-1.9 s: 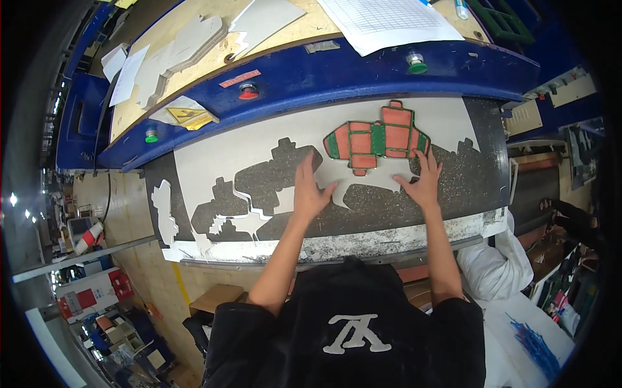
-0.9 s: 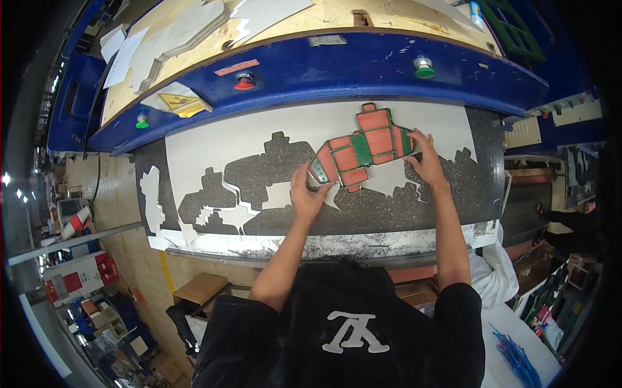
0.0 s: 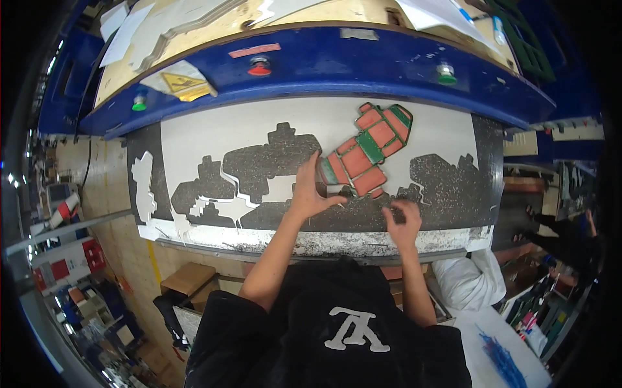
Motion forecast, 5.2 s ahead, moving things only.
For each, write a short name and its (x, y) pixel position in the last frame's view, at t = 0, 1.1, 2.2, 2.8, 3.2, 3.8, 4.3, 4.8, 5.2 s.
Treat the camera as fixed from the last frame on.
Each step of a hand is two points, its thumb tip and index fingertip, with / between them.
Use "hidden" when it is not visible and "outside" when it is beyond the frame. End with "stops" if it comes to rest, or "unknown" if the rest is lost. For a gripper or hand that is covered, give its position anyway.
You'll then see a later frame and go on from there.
left hand: (343, 192)/(319, 154) (351, 183)/(327, 155) (347, 180)/(323, 156) (347, 179)/(322, 155) (346, 181)/(320, 157) (347, 179)/(322, 155) (347, 192)/(311, 156) (343, 190)/(304, 164) (349, 186)/(316, 159)
right hand: (385, 212)/(395, 202) (413, 160)/(428, 134) (412, 159)/(421, 134) (413, 160)/(420, 131) (416, 158)/(421, 133) (408, 161)/(424, 128) (375, 207)/(385, 197) (401, 161)/(416, 136) (415, 161)/(426, 135)

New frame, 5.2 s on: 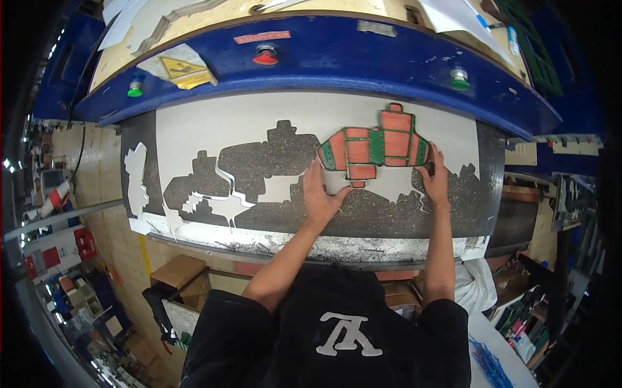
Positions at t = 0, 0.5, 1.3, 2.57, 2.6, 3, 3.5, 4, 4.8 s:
green and orange cutting die: (376, 146) (384, 144) (381, 145) (380, 146) (381, 146) (383, 147) (390, 150) (391, 151) (375, 153)
left hand: (349, 188)/(316, 159) (359, 187)/(325, 156) (357, 187)/(321, 156) (359, 188)/(325, 152) (359, 188)/(324, 152) (357, 189)/(324, 153) (362, 191)/(326, 155) (364, 193)/(326, 154) (337, 190)/(318, 166)
right hand: (417, 166)/(430, 142) (426, 164)/(440, 139) (420, 165)/(434, 143) (419, 164)/(433, 140) (419, 164)/(433, 140) (420, 165)/(434, 142) (429, 167)/(442, 145) (430, 169)/(442, 146) (412, 163)/(428, 139)

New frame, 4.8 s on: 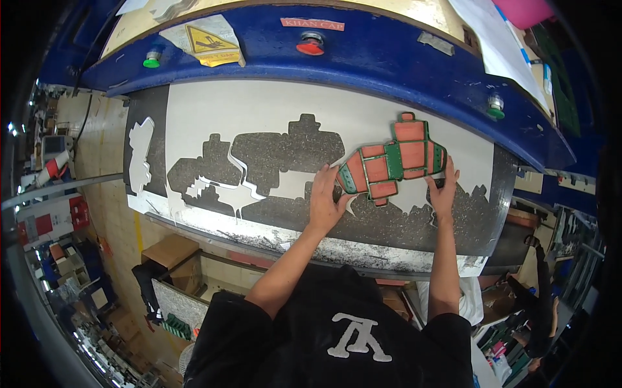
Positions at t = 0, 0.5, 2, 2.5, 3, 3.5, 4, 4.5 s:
green and orange cutting die: (394, 161) (395, 154) (394, 162) (394, 176) (396, 167) (398, 167) (390, 164) (391, 157)
left hand: (351, 193)/(337, 166) (359, 194)/(340, 169) (340, 166)/(328, 157) (355, 216)/(337, 162) (361, 210)/(334, 160) (356, 215)/(339, 174) (347, 191)/(333, 166) (358, 201)/(344, 169)
right hand: (427, 175)/(447, 154) (428, 163)/(446, 146) (379, 222)/(389, 208) (391, 206)/(422, 169) (394, 188)/(424, 155) (376, 176)/(419, 165) (410, 188)/(438, 164) (401, 183)/(419, 162)

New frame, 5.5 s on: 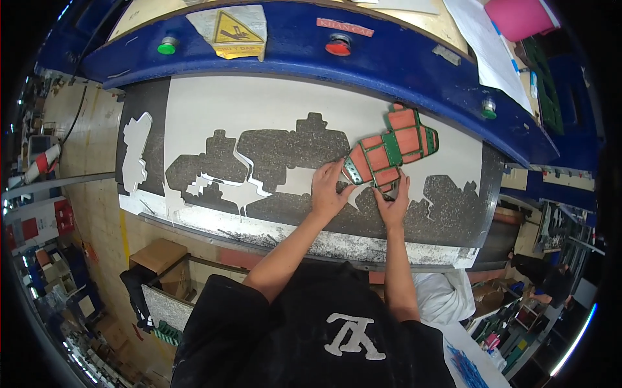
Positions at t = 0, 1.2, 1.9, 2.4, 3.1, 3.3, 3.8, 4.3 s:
left hand: (354, 186)/(342, 159) (364, 215)/(362, 192) (356, 168)/(344, 132) (361, 170)/(349, 116) (360, 178)/(344, 129) (358, 179)/(344, 130) (359, 181)/(348, 133) (359, 180)/(349, 133)
right hand: (375, 189)/(399, 169) (405, 188)/(422, 169) (408, 171)/(435, 159) (424, 172)/(432, 164) (416, 178)/(433, 168) stops

